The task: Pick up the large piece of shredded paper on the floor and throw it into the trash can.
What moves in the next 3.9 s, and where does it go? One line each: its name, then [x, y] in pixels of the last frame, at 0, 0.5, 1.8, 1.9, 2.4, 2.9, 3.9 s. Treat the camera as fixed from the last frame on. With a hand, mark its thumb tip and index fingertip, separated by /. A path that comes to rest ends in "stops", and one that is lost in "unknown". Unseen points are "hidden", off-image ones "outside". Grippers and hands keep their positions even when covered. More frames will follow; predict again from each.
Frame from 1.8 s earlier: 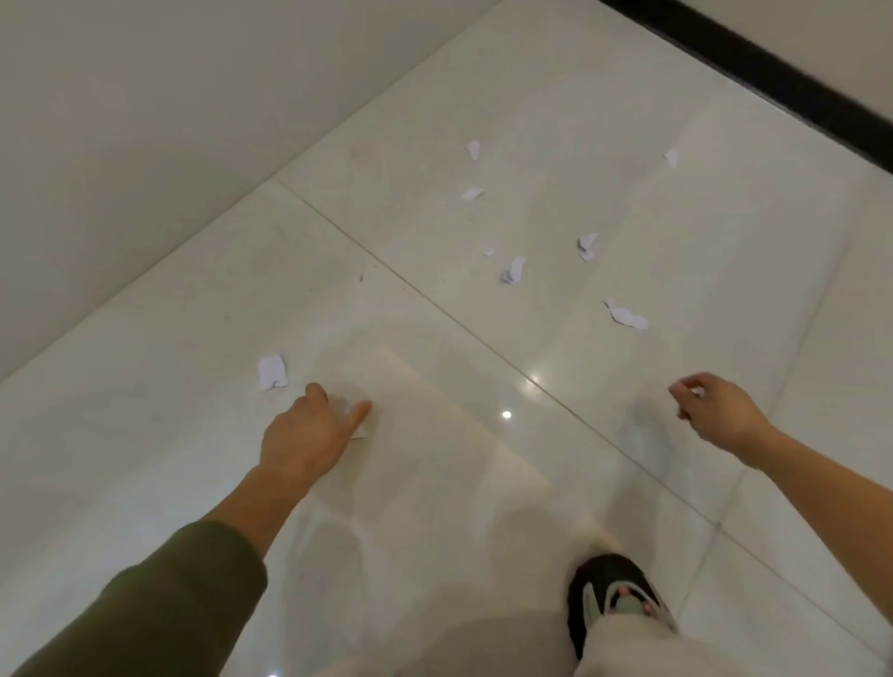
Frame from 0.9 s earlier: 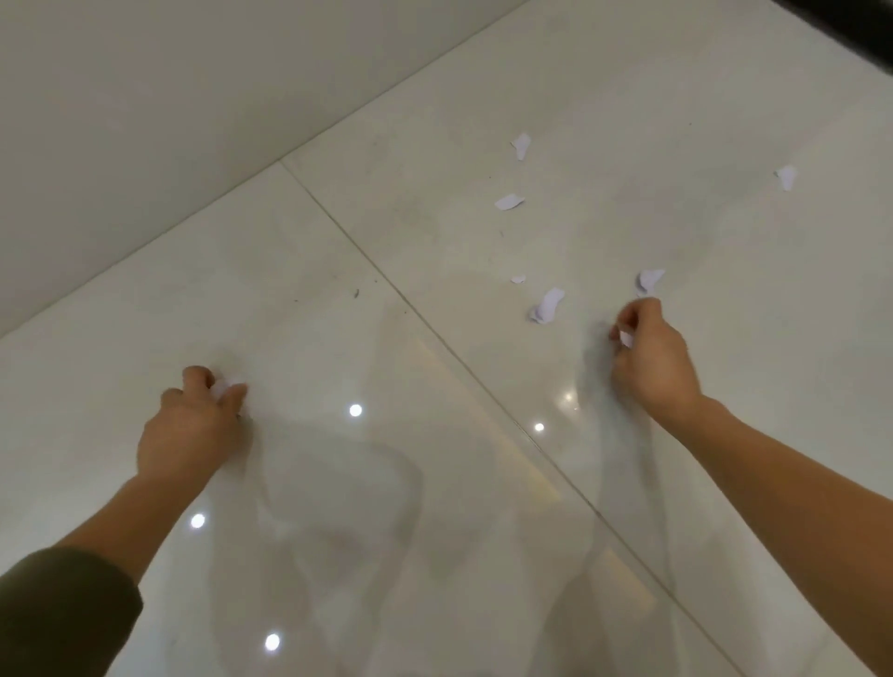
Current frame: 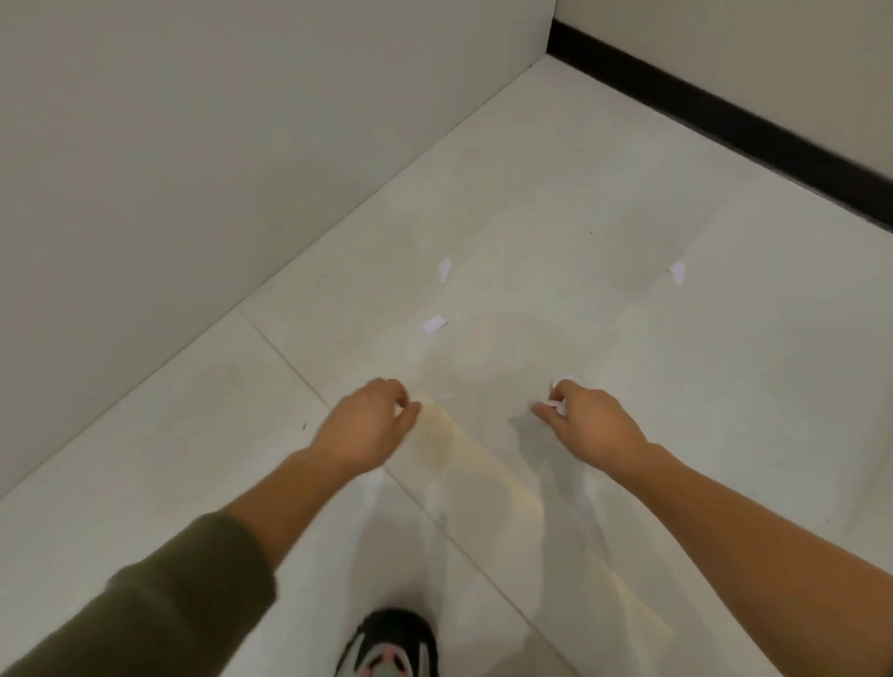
small curled paper scrap: [557, 402] [568, 401] [586, 409] [603, 415] [686, 495] [787, 592] outside
small white paper scrap: [445, 269] [445, 269] [526, 325] [534, 330] hidden hidden hidden
left hand: [408, 398]/[404, 400] [446, 378]/[439, 388] [485, 298]/[478, 296] [525, 323]/[534, 322] [691, 291]/[700, 256] [708, 324]/[693, 315] outside
right hand: [538, 400]/[552, 407] [556, 391]/[561, 391] [595, 402]/[578, 393] [609, 399]/[592, 407] [759, 509]/[727, 498] [821, 568]/[784, 551] outside

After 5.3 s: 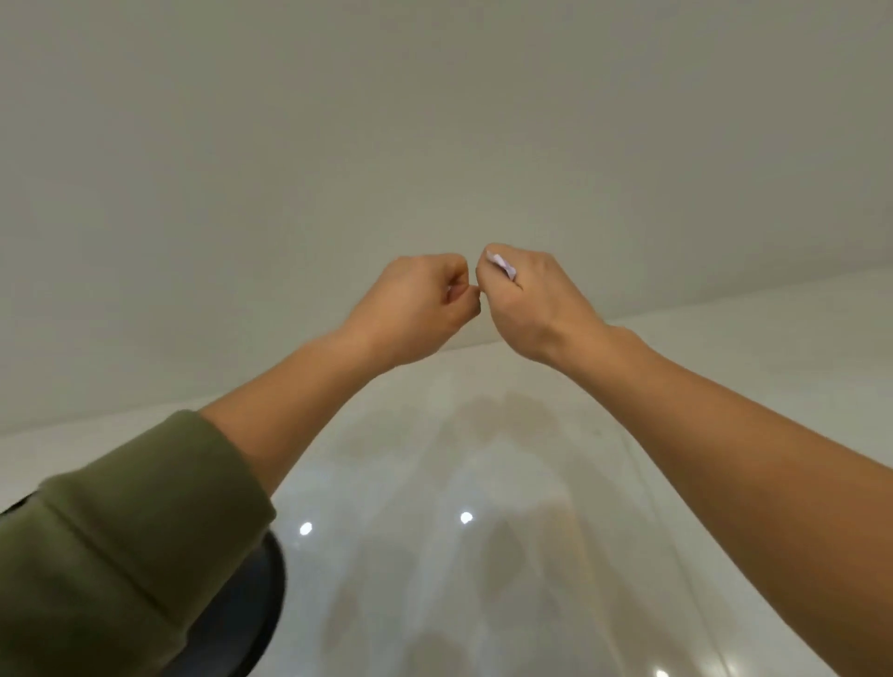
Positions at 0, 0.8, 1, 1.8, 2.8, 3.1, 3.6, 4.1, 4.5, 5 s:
black trash can: [230, 614] [230, 614] [230, 614] [182, 548] outside outside hidden outside outside outside
left hand: [475, 281]/[444, 300] [48, 597]/[75, 542] [53, 589]/[73, 591] outside unknown
right hand: [484, 262]/[501, 291] [72, 594]/[84, 556] [96, 543]/[108, 530] [32, 606]/[52, 607] unknown

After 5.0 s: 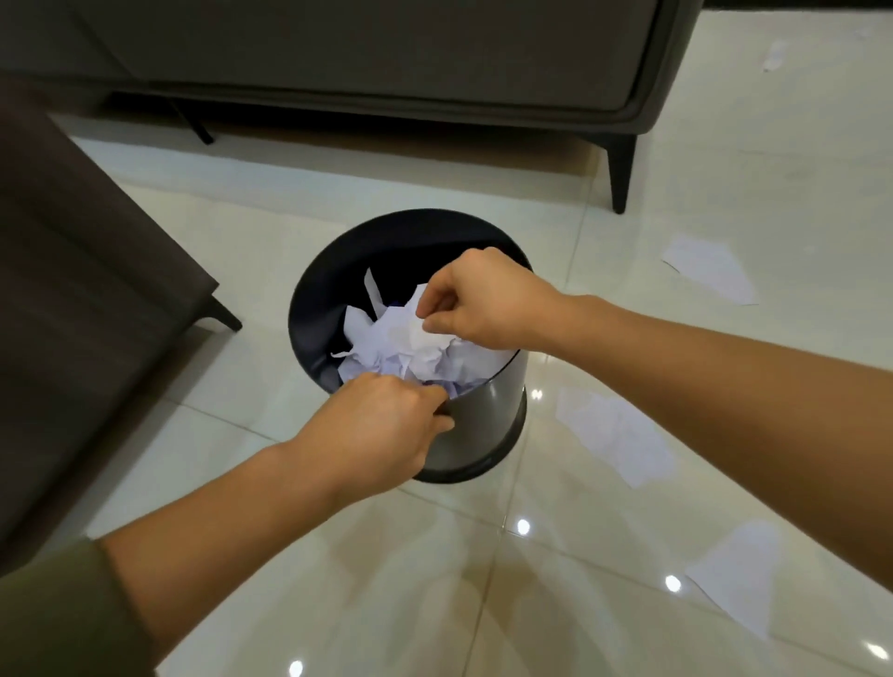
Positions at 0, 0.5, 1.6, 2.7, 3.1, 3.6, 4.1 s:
large triangular paper piece: [739, 575] [739, 575] [727, 562] [866, 524] [819, 568] [789, 476] [816, 297]
large jagged paper piece: [617, 436] [617, 436] [671, 452] [668, 425] [664, 438] [648, 439] [776, 330]
left hand: [443, 428]/[417, 433] [577, 292]/[563, 296] [638, 447]/[644, 440] [642, 416]/[659, 418] [637, 428]/[653, 431] [619, 429]/[635, 433] [755, 331]/[761, 304]
right hand: [425, 319]/[416, 313] [536, 268]/[528, 267] [717, 588]/[756, 539] [842, 525]/[838, 524] [818, 570]/[809, 564] [793, 478]/[771, 474] [755, 303]/[761, 310]

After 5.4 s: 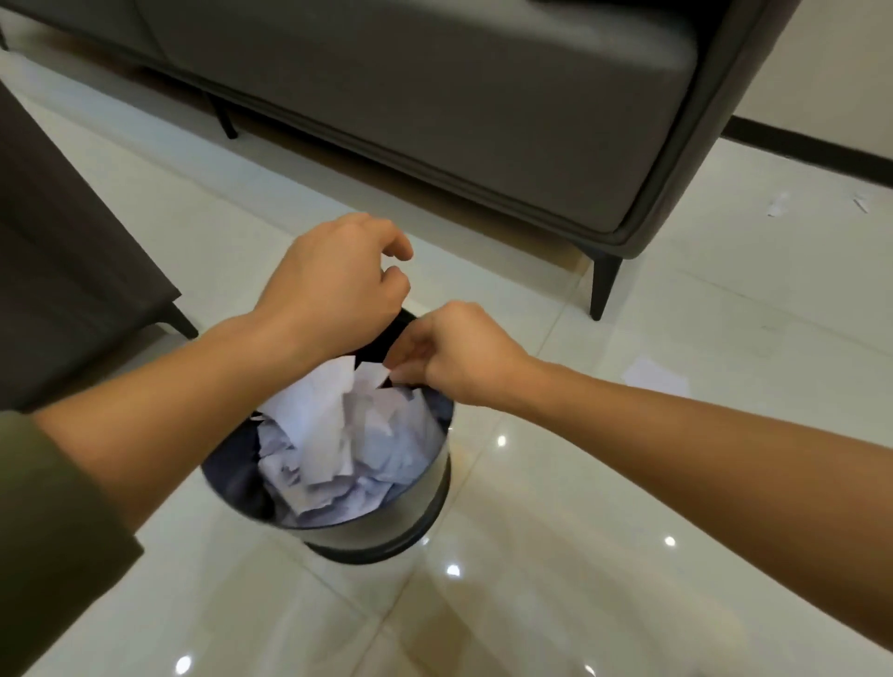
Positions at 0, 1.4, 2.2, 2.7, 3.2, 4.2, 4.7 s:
large tapered paper piece: [656, 378] [688, 412] outside outside [877, 364] outside outside
left hand: [391, 255]/[407, 240] [690, 371]/[688, 371] [806, 383]/[810, 387] outside outside outside outside
right hand: [399, 372]/[388, 362] [725, 408]/[731, 408] outside outside outside outside outside

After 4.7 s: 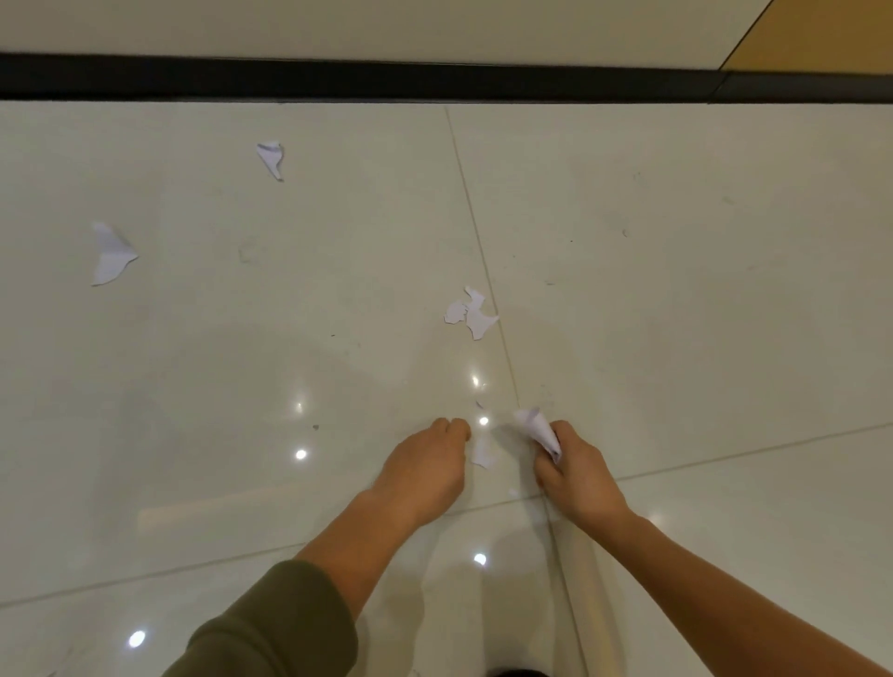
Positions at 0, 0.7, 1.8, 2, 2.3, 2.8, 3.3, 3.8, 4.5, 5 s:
large tapered paper piece: [540, 431] [545, 448] [470, 311] [437, 279] [476, 291] [436, 271] [247, 129] [97, 153] hidden hidden
small triangular paper scrap: [271, 158] [271, 158] [271, 158] [271, 158] [271, 158] [271, 158] [258, 174] [150, 227] hidden hidden
left hand: [452, 443]/[463, 426] [453, 427]/[461, 422] [182, 336]/[213, 349] [132, 318]/[154, 341] [142, 289]/[123, 320] [139, 243]/[116, 252] [141, 343]/[149, 381] [22, 346]/[34, 374] unknown
right hand: [541, 449]/[537, 446] [547, 459]/[545, 467] [473, 348]/[481, 348] [454, 289]/[445, 305] [447, 304]/[487, 314] [431, 292]/[437, 285] [249, 157]/[263, 140] [128, 198]/[127, 203] unknown

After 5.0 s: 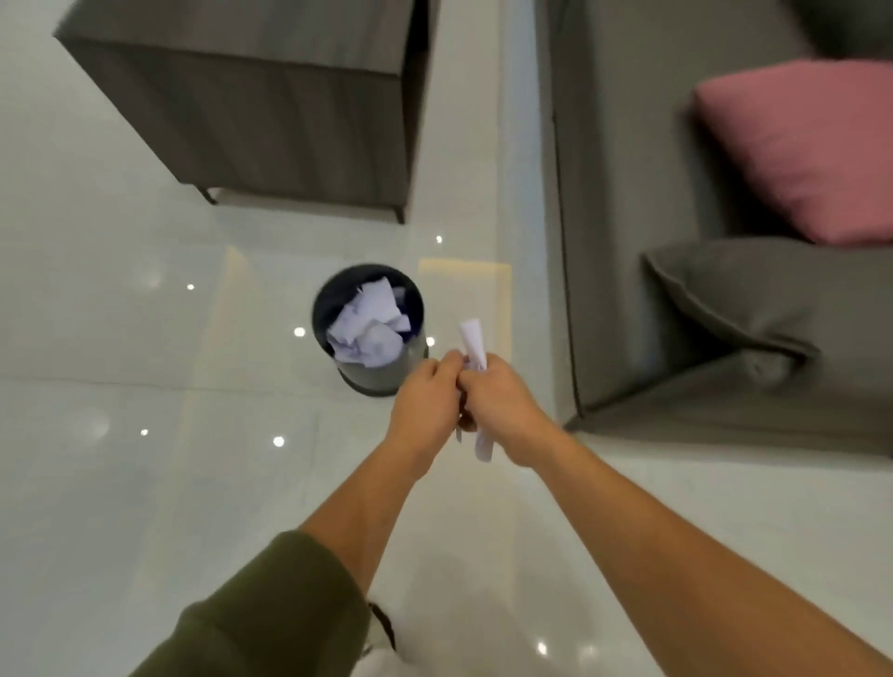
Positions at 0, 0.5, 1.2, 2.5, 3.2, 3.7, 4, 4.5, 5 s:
black trash can: [370, 328] [370, 328] [376, 332] outside outside hidden hidden outside outside
large tapered paper piece: [474, 349] [380, 261] [369, 309] outside hidden hidden hidden hidden hidden
left hand: [452, 356]/[471, 383] [366, 268]/[374, 271] [362, 329]/[358, 341] outside unknown
right hand: [461, 375]/[452, 385] [370, 270]/[366, 280] [382, 308]/[378, 316] outside unknown

